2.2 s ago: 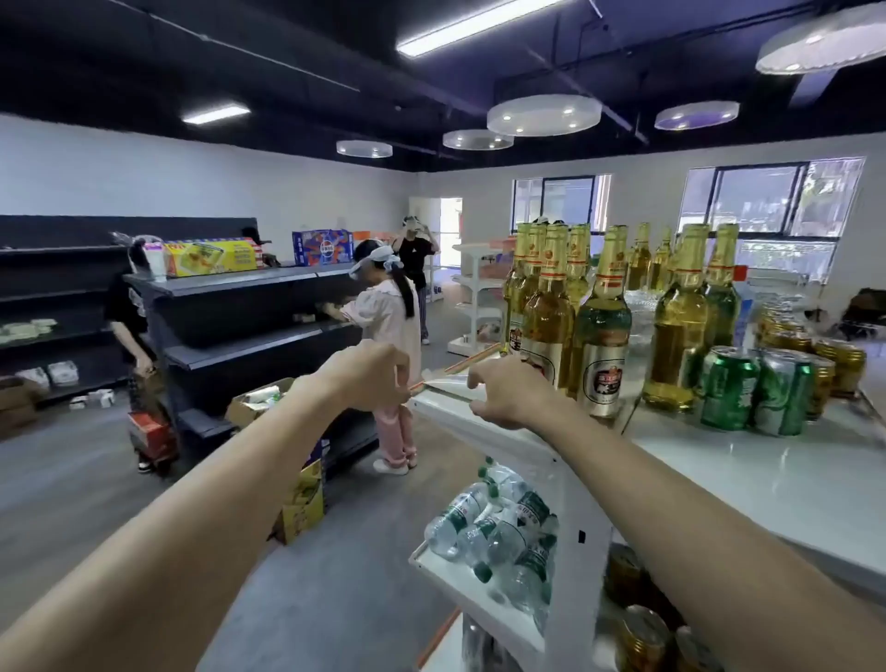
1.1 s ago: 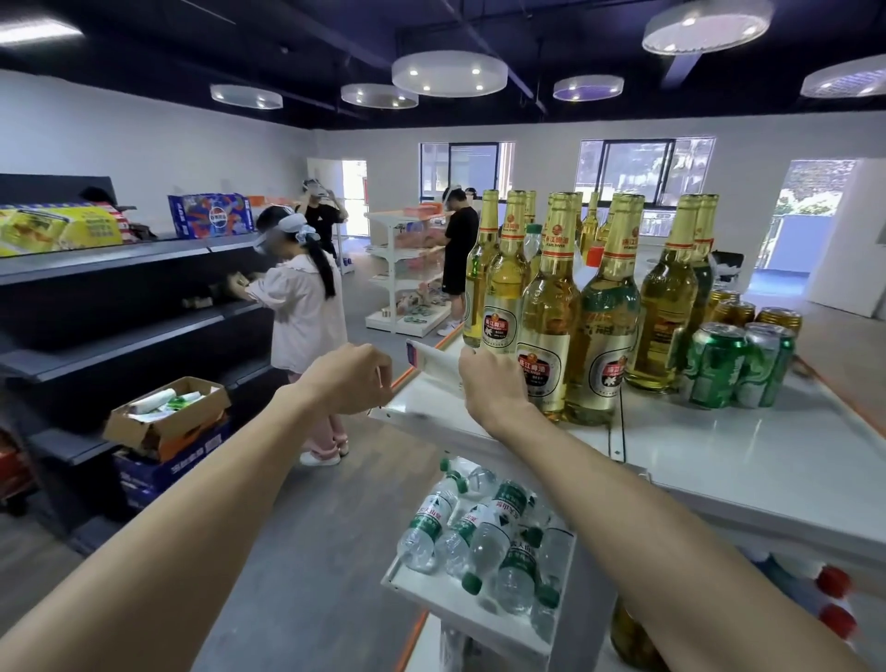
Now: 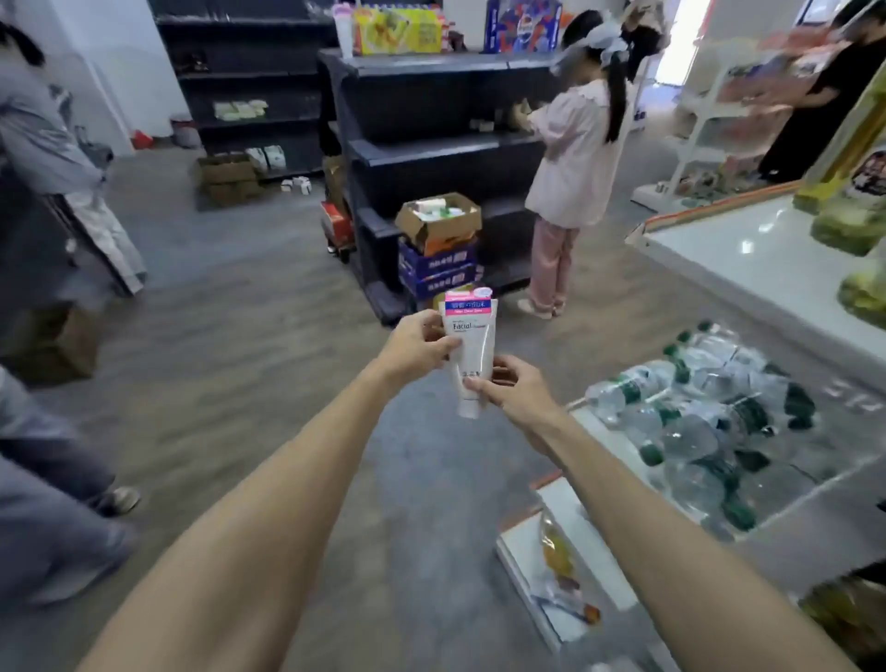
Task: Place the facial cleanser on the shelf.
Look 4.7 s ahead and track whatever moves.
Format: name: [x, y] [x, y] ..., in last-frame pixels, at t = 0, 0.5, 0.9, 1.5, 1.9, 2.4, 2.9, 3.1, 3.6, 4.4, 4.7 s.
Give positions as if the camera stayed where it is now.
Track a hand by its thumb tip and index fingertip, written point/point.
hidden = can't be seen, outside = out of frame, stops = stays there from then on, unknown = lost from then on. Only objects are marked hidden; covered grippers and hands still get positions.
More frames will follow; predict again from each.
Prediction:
white facial cleanser tube with pink and blue top: [469, 349] [387, 490] [361, 435] [378, 317] [366, 272] [355, 205] [363, 89] [365, 24] [357, 5] stops
left hand: [456, 341]/[458, 331] [375, 486]/[375, 480] [350, 432]/[351, 426] [348, 316]/[351, 315] [342, 276]/[341, 276] [334, 205]/[334, 207] [340, 77]/[341, 77] [340, 18]/[341, 17] [338, 10]/[339, 10] stops
right hand: [466, 384]/[476, 369] [375, 528]/[398, 504] [350, 461]/[375, 449] [375, 331]/[390, 327] [362, 282]/[376, 280] [349, 213]/[363, 212] [359, 98]/[370, 94] [361, 38]/[371, 30] [351, 18]/[361, 10] stops

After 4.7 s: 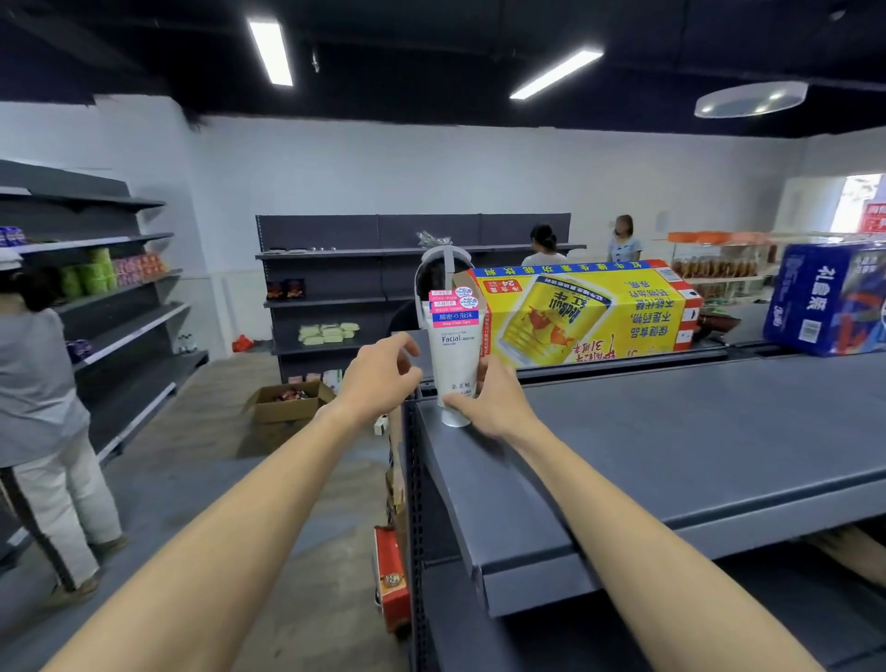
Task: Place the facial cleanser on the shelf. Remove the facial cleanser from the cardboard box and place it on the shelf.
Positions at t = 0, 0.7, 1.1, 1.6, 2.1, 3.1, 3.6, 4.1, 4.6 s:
left hand: [414, 370]/[418, 357] [408, 384]/[412, 371] [418, 390]/[420, 378] [435, 426]/[437, 412] [414, 568]/[419, 549] outside outside outside outside
right hand: [443, 399]/[472, 368] [446, 398]/[474, 370] [449, 411]/[479, 377] [480, 432]/[508, 395] [517, 557]/[534, 508] outside outside outside outside

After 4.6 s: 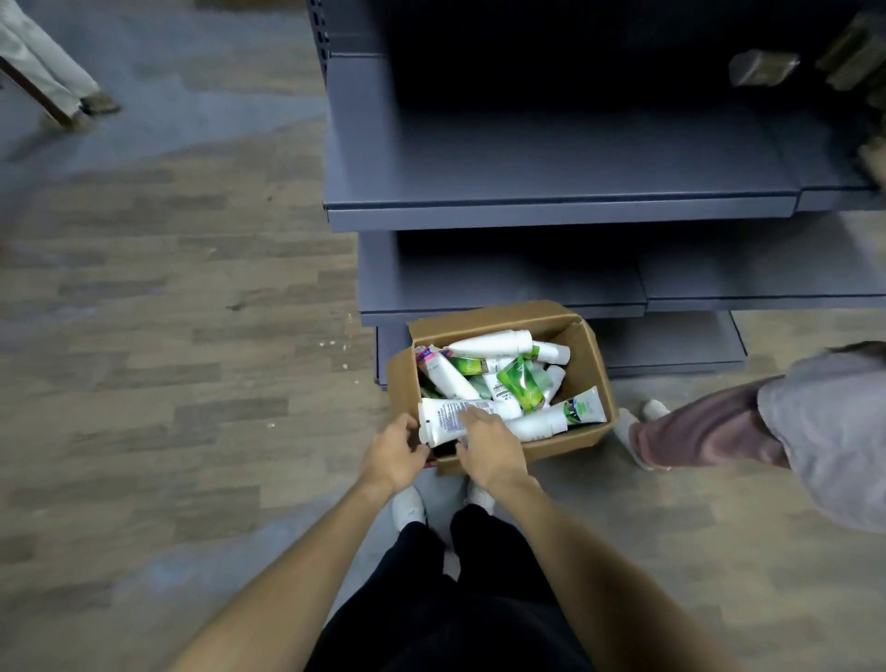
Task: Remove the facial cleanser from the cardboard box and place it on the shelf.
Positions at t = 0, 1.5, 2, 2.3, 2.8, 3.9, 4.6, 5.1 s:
white facial cleanser tube with pink and blue top: [461, 417] [473, 336] [468, 147] [445, 98] hidden outside outside outside
left hand: [422, 446]/[421, 433] [434, 361]/[430, 347] [422, 174]/[423, 154] [406, 129]/[394, 115] outside outside outside outside
right hand: [464, 439]/[461, 410] [473, 353]/[477, 337] [467, 170]/[468, 135] [448, 136]/[443, 86] unknown

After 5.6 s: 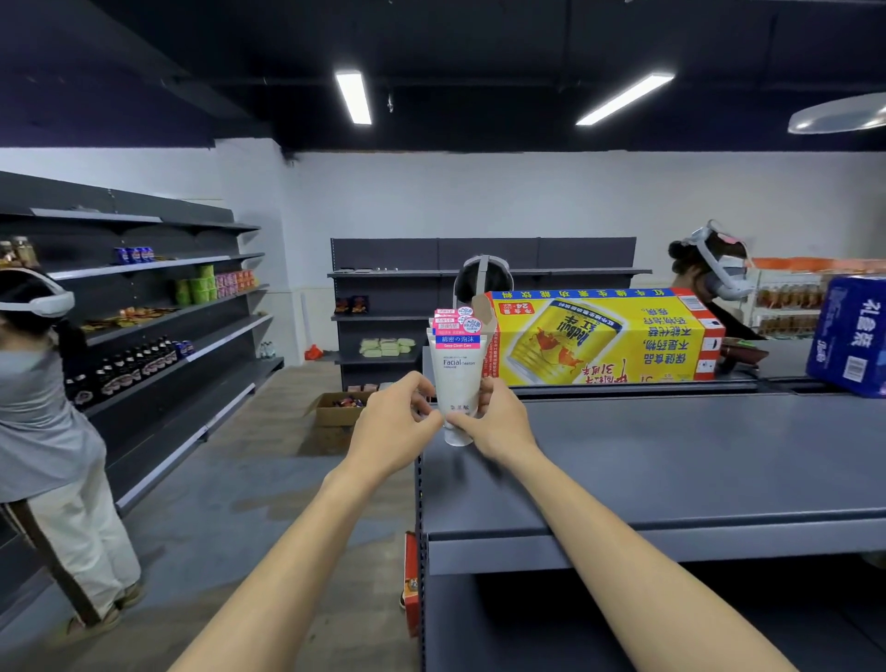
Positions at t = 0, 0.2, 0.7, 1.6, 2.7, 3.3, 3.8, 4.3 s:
left hand: [436, 410]/[435, 397] [447, 409]/[444, 396] [499, 449]/[496, 428] outside outside outside outside outside
right hand: [448, 416]/[476, 390] [455, 417]/[489, 383] [519, 461]/[538, 422] outside outside outside outside outside

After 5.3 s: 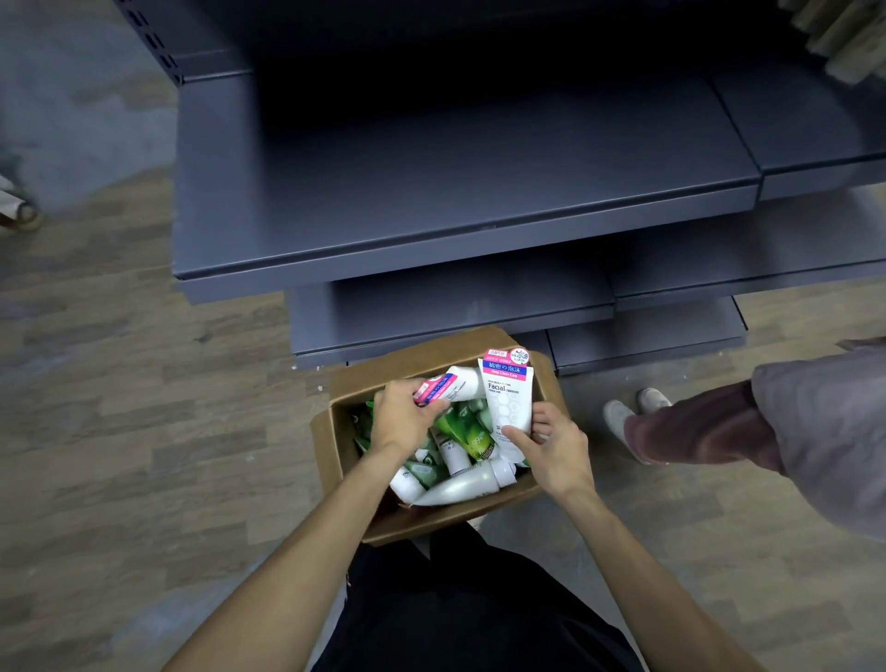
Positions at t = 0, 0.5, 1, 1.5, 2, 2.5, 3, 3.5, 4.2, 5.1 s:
white facial cleanser tube with pink and blue top: [508, 405] [495, 390] [440, 380] [327, 239] hidden hidden hidden hidden hidden hidden
white facial cleanser tube with pink and blue top: [450, 387] [411, 405] [322, 413] [24, 290] hidden hidden hidden hidden hidden hidden
left hand: [447, 401]/[441, 392] [417, 390]/[419, 378] [352, 377]/[354, 366] [179, 243]/[185, 227] unknown
right hand: [502, 432]/[521, 417] [491, 420]/[509, 400] [442, 411]/[453, 391] [350, 290]/[359, 252] unknown

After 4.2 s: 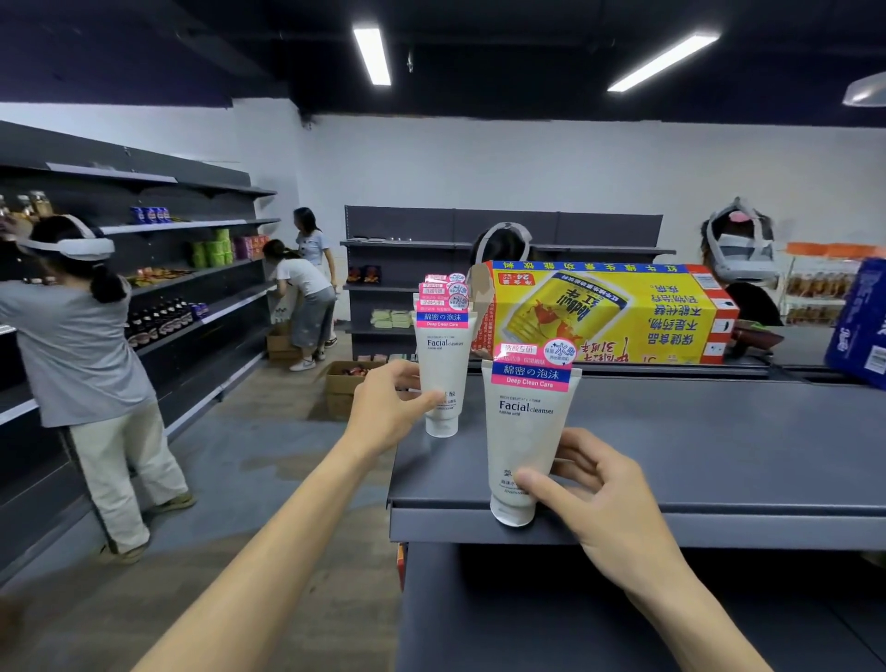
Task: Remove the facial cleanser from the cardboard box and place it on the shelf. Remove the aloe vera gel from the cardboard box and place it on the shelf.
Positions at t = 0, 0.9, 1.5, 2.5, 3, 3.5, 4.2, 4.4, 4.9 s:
white facial cleanser tube with pink and blue top: [526, 431] [486, 417] [458, 406] [444, 382] [447, 383] [447, 383] hidden hidden hidden
white facial cleanser tube with pink and blue top: [443, 366] [438, 333] [438, 333] hidden hidden hidden hidden hidden hidden
left hand: [443, 392]/[427, 369] [480, 425]/[484, 393] [462, 447]/[451, 410] [447, 424]/[429, 396] [433, 437]/[410, 408] [531, 653]/[523, 610] outside outside outside
right hand: [518, 476]/[527, 445] [515, 493]/[530, 449] [519, 511]/[526, 483] [517, 518]/[523, 486] [529, 529]/[533, 498] outside outside outside outside

